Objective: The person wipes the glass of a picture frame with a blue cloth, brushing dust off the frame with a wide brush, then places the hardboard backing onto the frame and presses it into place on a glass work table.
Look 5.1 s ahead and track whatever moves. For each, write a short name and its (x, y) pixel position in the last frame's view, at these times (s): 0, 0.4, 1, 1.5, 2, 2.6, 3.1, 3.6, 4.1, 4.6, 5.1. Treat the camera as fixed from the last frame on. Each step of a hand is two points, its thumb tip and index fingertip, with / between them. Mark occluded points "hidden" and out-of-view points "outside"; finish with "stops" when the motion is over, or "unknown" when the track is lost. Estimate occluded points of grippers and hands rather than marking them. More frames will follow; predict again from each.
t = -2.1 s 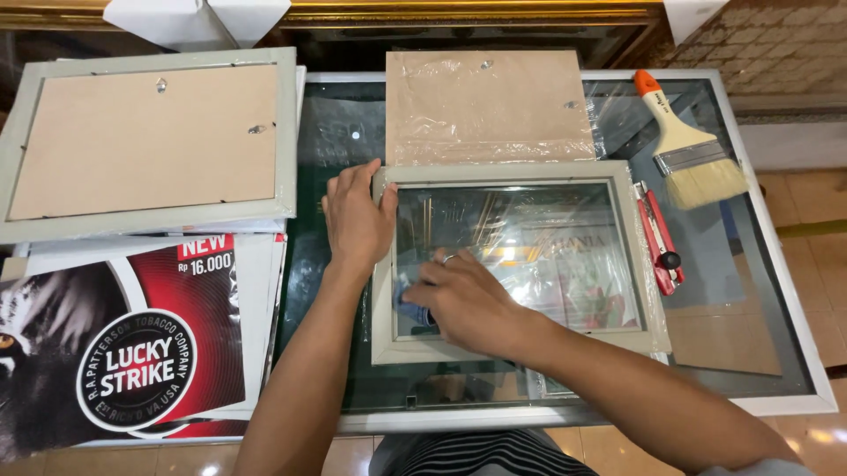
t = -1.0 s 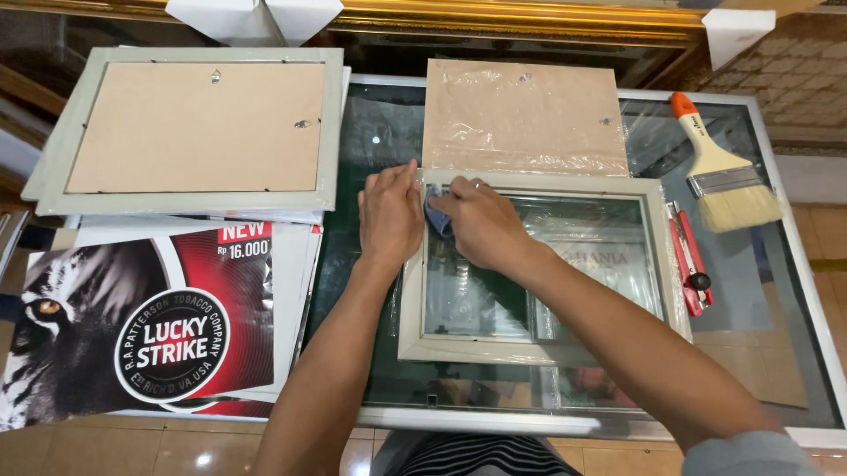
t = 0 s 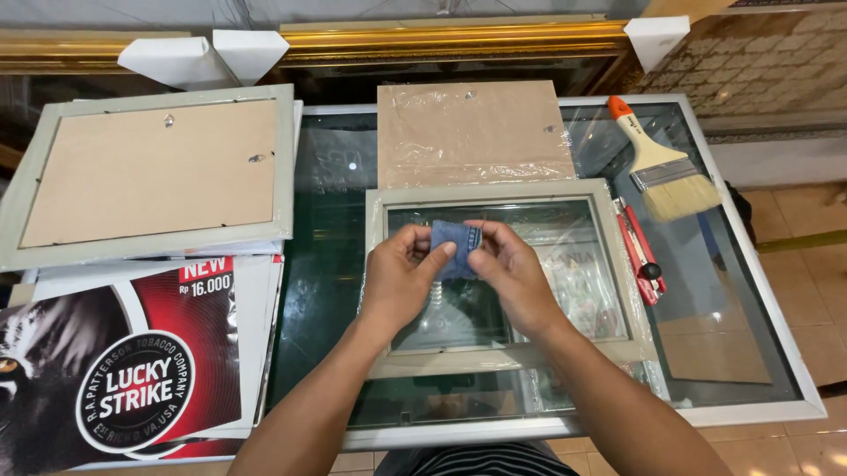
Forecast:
blue cloth: (454, 249) (459, 253) (580, 203) (571, 209) (389, 216) (403, 256) (515, 213) (593, 263) (386, 322) (547, 271) (552, 243)
left hand: (456, 246)/(445, 243) (445, 244)/(461, 243) (382, 212)/(360, 186) (383, 217)/(364, 187) (370, 208)/(368, 189) stops
right hand: (470, 254)/(470, 225) (465, 252)/(469, 250) (584, 205)/(589, 200) (576, 222)/(573, 213) (409, 225)/(396, 217) (420, 265)/(407, 253) (532, 235)/(525, 212) (608, 288)/(600, 272) (404, 327)/(402, 315) (546, 293)/(555, 276) (558, 264)/(563, 242)

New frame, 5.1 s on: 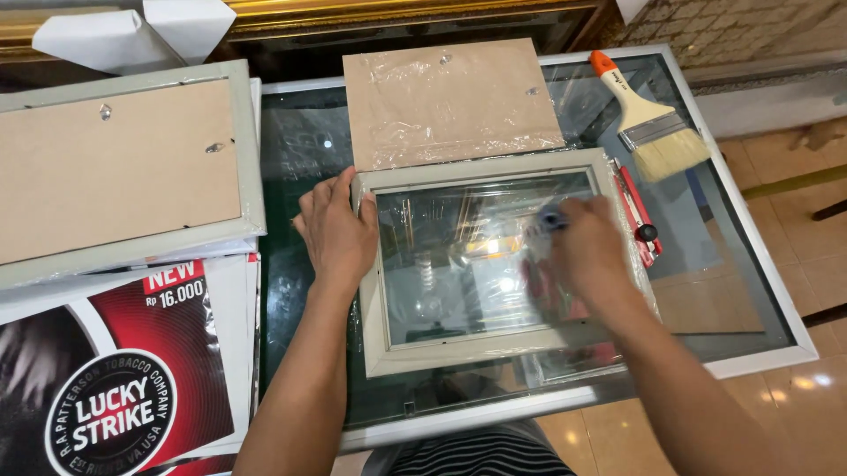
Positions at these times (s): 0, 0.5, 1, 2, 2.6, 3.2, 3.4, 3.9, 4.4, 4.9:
blue cloth: (552, 218) (402, 230) (448, 218) (446, 215) (571, 175) (536, 203) (527, 213) (487, 188) (462, 212) (440, 270)
right hand: (561, 240)/(563, 217) (426, 257)/(414, 227) (462, 232)/(456, 215) (463, 238)/(456, 215) (585, 191)/(576, 173) (560, 216)/(538, 203) (552, 228)/(530, 214) (512, 201)/(490, 190) (489, 227)/(463, 217) (459, 268)/(436, 268)

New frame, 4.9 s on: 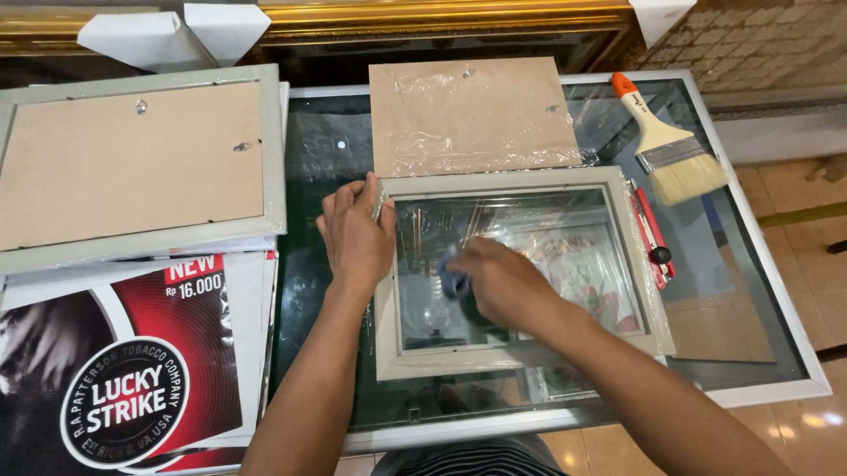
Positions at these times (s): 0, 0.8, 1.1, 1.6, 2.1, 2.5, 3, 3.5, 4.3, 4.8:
blue cloth: (454, 278) (401, 209) (416, 345) (611, 325) (463, 331) (556, 278) (569, 249) (472, 231) (406, 284) (479, 234)
right hand: (472, 278)/(450, 275) (422, 215)/(405, 214) (434, 336)/(412, 343) (645, 324)/(599, 322) (482, 323)/(461, 329) (584, 297)/(560, 281) (575, 273)/(577, 250) (487, 256)/(488, 225) (423, 290)/(403, 279) (493, 264)/(491, 236)

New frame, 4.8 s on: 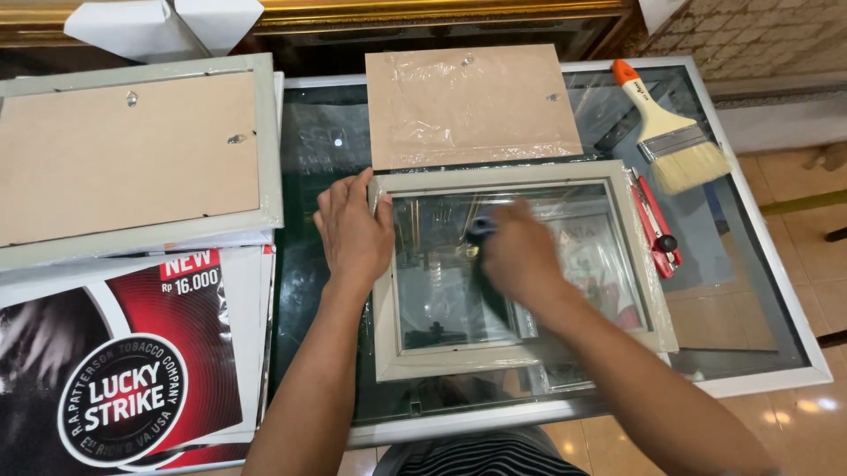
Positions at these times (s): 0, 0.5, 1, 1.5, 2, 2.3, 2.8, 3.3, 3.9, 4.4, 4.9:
blue cloth: (479, 227) (600, 191) (402, 222) (483, 240) (506, 245) (499, 252) (475, 238) (412, 210) (453, 210) (522, 210) hidden
left hand: (384, 198)/(370, 173) (384, 198)/(370, 175) (376, 199)/(370, 174) (406, 189)/(391, 176) (493, 238)/(497, 234) (492, 248)/(480, 242) (478, 232)/(449, 225) (408, 209)/(389, 185) (442, 205)/(427, 195) (500, 201)/(493, 195) (593, 190)/(591, 189)
right hand: (494, 258)/(491, 229) (605, 214)/(614, 198) (419, 230)/(400, 221) (479, 250)/(483, 214) (517, 233)/(525, 219) (499, 233)/(508, 234) (495, 235)/(509, 226) (619, 170)/(621, 161) (622, 187)/(620, 178) (633, 192)/(622, 185) (630, 194)/(627, 179)

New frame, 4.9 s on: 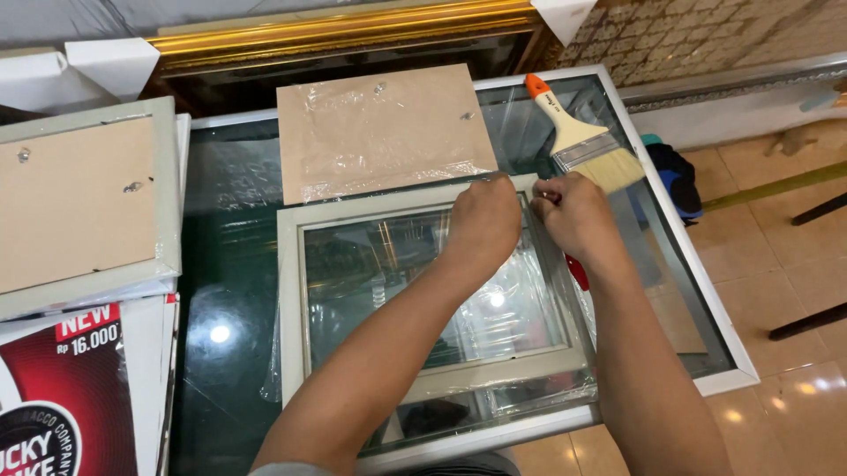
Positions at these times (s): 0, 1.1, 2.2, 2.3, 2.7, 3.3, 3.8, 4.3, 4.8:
blue cloth: hidden hidden hidden hidden hidden (421, 326) (354, 328) (526, 276) (356, 300)
left hand: (497, 203)/(498, 201) (549, 321)/(552, 317) (339, 366)/(344, 374) (357, 354)/(364, 365) (505, 303)/(497, 316) (416, 322)/(415, 325) (352, 307)/(351, 317) (517, 257)/(518, 267) (348, 282)/(356, 296)
right hand: (540, 202)/(538, 187) (535, 210)/(538, 190) (531, 209)/(535, 175) stops

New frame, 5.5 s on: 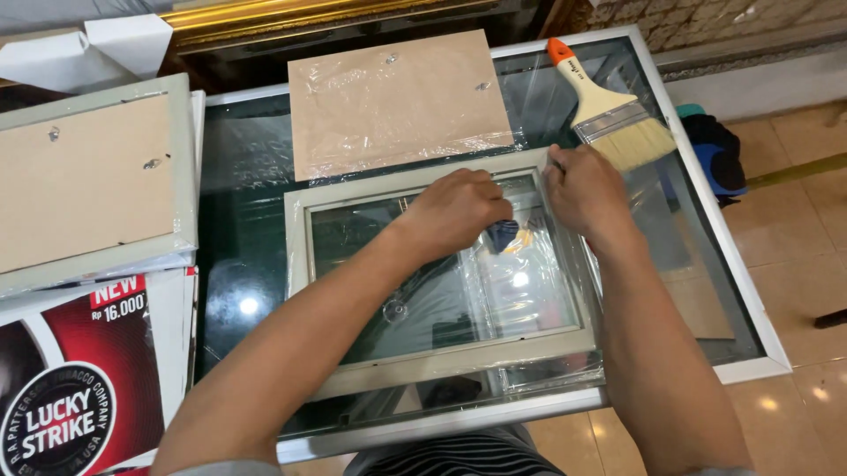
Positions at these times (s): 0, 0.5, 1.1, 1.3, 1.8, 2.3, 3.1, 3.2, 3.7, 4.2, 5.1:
blue cloth: (502, 234) (427, 244) (422, 227) (477, 216) (538, 180) (577, 316) (389, 270) (401, 264) (513, 187) (409, 204) (347, 346)
left hand: (492, 211)/(494, 220) (414, 221)/(421, 234) (418, 200)/(416, 216) (474, 194)/(471, 206) (513, 186)/(515, 175) (553, 306)/(557, 310) (384, 276)/(369, 250) (402, 264)/(392, 248) (284, 203)/(260, 174) (295, 205)/(301, 193) (297, 203)/(297, 196)
right hand: (549, 172)/(551, 160) (544, 179)/(553, 159) (546, 179)/(555, 161) (546, 178)/(554, 159) (556, 180)/(555, 157) (547, 180)/(552, 165) (420, 265)/(405, 233) (414, 265)/(395, 248) (515, 209)/(527, 176) (411, 226)/(426, 201) (364, 349)/(348, 339)

